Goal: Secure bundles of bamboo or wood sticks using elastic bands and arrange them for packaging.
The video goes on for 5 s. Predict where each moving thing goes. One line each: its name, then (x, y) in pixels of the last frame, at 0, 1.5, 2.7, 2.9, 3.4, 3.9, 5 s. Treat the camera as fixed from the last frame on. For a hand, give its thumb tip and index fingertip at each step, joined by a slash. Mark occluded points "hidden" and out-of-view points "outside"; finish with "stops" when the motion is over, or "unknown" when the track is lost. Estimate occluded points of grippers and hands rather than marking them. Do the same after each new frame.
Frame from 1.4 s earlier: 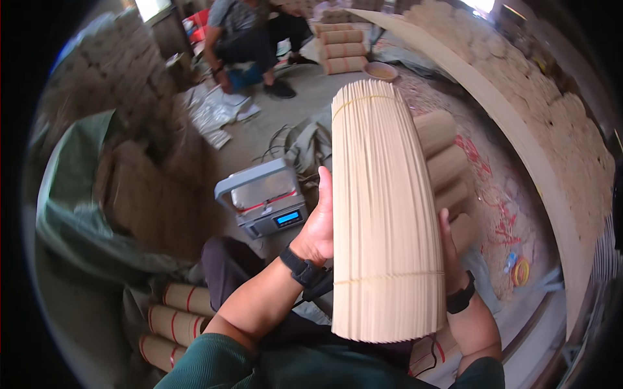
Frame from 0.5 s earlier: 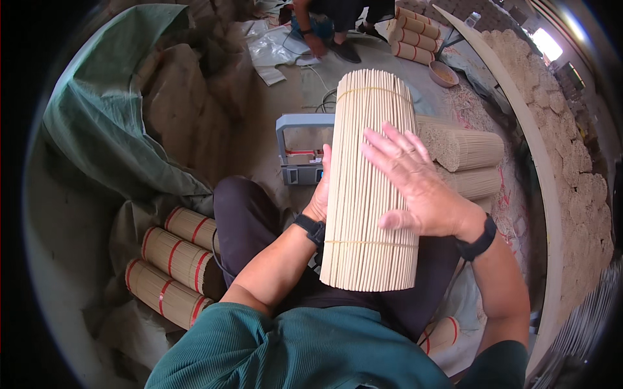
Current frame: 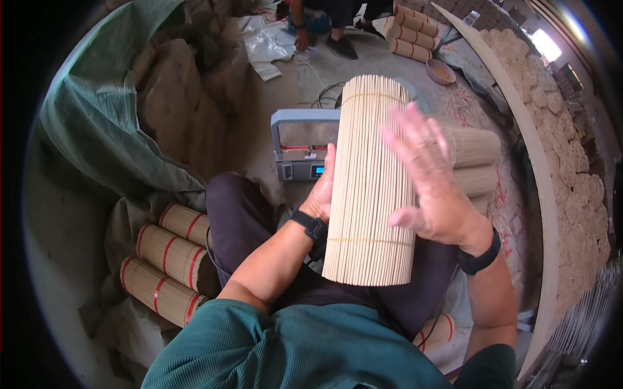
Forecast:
bundle of bamboo sticks: (372, 180) (373, 178) (371, 193) (374, 192) (366, 190) (352, 194) (330, 200)
left hand: (330, 141)/(376, 145) (322, 145)/(373, 157) (323, 150)/(367, 152) (327, 151)/(365, 152) (317, 148)/(361, 161) (337, 166)/(344, 166) (311, 175)/(323, 180)
right hand: (384, 222)/(390, 130) (418, 195)/(398, 172) (351, 227)/(353, 151) (360, 212)/(373, 133) (417, 171)/(379, 174) (393, 181)/(360, 181) (351, 183)/(339, 181)

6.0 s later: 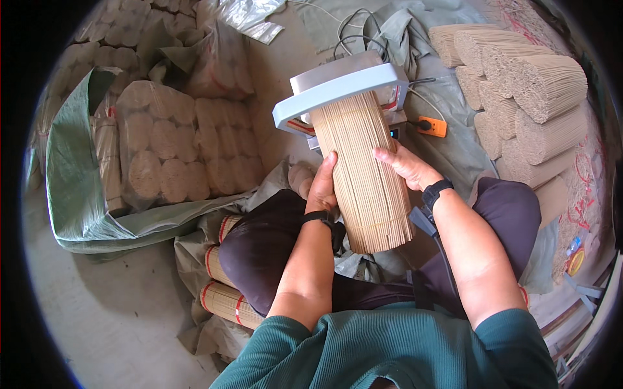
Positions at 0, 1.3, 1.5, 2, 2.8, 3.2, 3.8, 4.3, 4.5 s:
bundle of bamboo sticks: (362, 170) (367, 170) (367, 170) (365, 169) (358, 143) (350, 128) (348, 122) stops
left hand: (329, 152)/(351, 151) (336, 156)/(355, 157) (348, 184)/(366, 175) (354, 193)/(362, 174) (345, 167)/(355, 156) (335, 145)/(345, 142) (333, 141)/(344, 137) stops
right hand: (376, 152)/(369, 141) (388, 193)/(394, 166) (385, 196)/(396, 162) (382, 196)/(397, 159) (374, 167)/(389, 139) (361, 148)/(382, 126) (359, 145)/(377, 124) stops

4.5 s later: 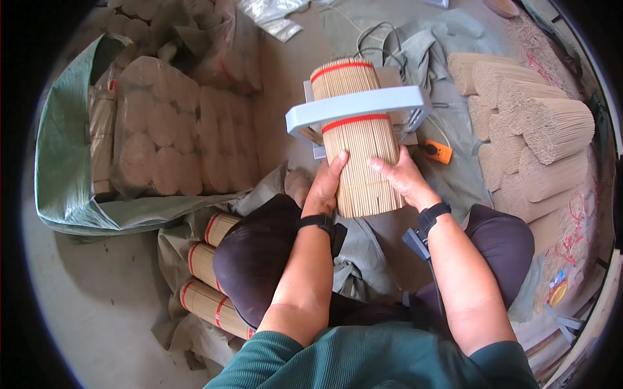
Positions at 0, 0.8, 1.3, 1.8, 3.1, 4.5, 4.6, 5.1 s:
bundle of bamboo sticks: (358, 136) (358, 135) (360, 137) (359, 138) (461, 211) (430, 214) (402, 212) (390, 232)
left hand: (344, 153)/(352, 151) (367, 177)/(350, 156) (349, 155)/(344, 149) (348, 157)/(349, 149) (426, 293)/(432, 209) (252, 268)/(345, 187) (253, 221)/(338, 170) (335, 203)/(372, 186)
right hand: (372, 159)/(385, 144) (372, 182)/(394, 157) (373, 164)/(393, 144) (370, 165)/(388, 143) (528, 224)/(474, 190) (436, 287)/(457, 228) (478, 279)/(469, 222) (440, 232)/(406, 195)

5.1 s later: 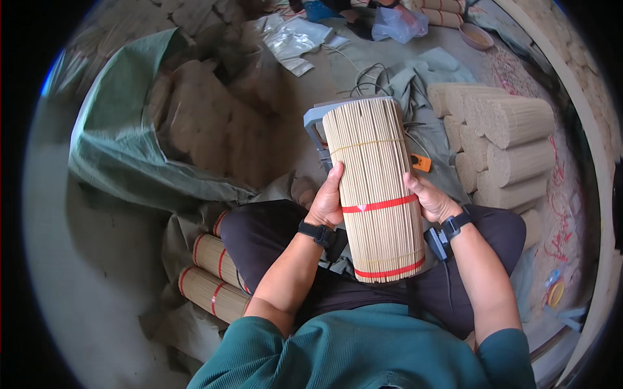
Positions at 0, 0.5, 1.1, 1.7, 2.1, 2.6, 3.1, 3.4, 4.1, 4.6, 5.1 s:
bundle of bamboo sticks: (376, 190) (367, 192) (360, 180) (362, 183) (365, 181) (371, 180) (366, 183) (364, 185) (368, 192) (473, 182) (553, 270)
left hand: (336, 162)/(362, 160) (352, 171)/(357, 168) (342, 157)/(349, 161) (346, 157)/(351, 163) (350, 154)/(355, 159) (352, 154)/(355, 155) (349, 157)/(355, 159) (349, 160)/(354, 163) (351, 161)/(363, 170) (349, 118)/(369, 125) (372, 127)/(396, 134)
right hand: (410, 175)/(387, 170) (387, 182)/(377, 175) (374, 164)/(370, 162) (375, 166)/(372, 169) (376, 164)/(372, 168) (384, 163)/(381, 172) (379, 168)/(378, 172) (375, 169)/(373, 171) (383, 180)/(374, 178) (523, 191)/(477, 160) (578, 307)/(571, 268)

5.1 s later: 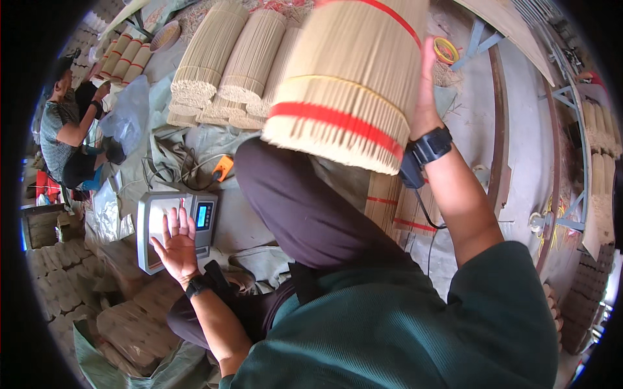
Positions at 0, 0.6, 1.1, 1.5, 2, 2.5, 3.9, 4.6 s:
bundle of bamboo sticks: (350, 73) (392, 94) (390, 90) (393, 93) (394, 101) (401, 91) stops
left hand: (151, 238)/(164, 213) (180, 235)/(193, 228) (189, 207)/(201, 205) (191, 201)/(202, 200) (212, 158)/(225, 161) (225, 150)/(238, 145) (293, 81)/(305, 91) (327, 101)/(324, 105)
right hand: (436, 37)/(369, 36) (426, 88)/(401, 89) (415, 79)/(399, 87) (409, 78)/(401, 87) (402, 88)/(417, 94) (370, 92)/(374, 85) (342, 105)/(348, 103) (323, 101)/(322, 94)

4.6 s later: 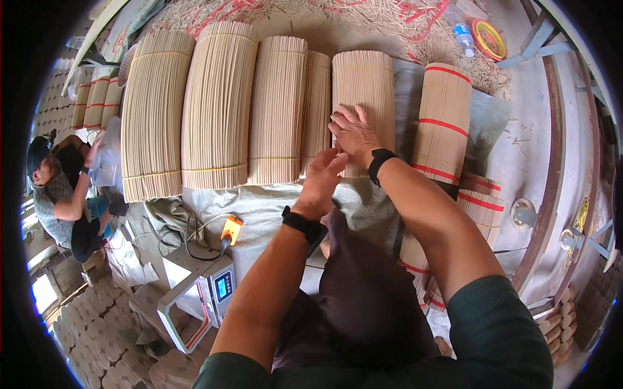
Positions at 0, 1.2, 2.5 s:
bundle of bamboo sticks: (363, 109) (366, 113) (381, 112)
left hand: (343, 157)/(338, 151) (379, 164)/(335, 151) (384, 125)/(367, 136)
right hand: (337, 139)/(333, 126) (381, 120)/(403, 99) (418, 105)/(389, 115)

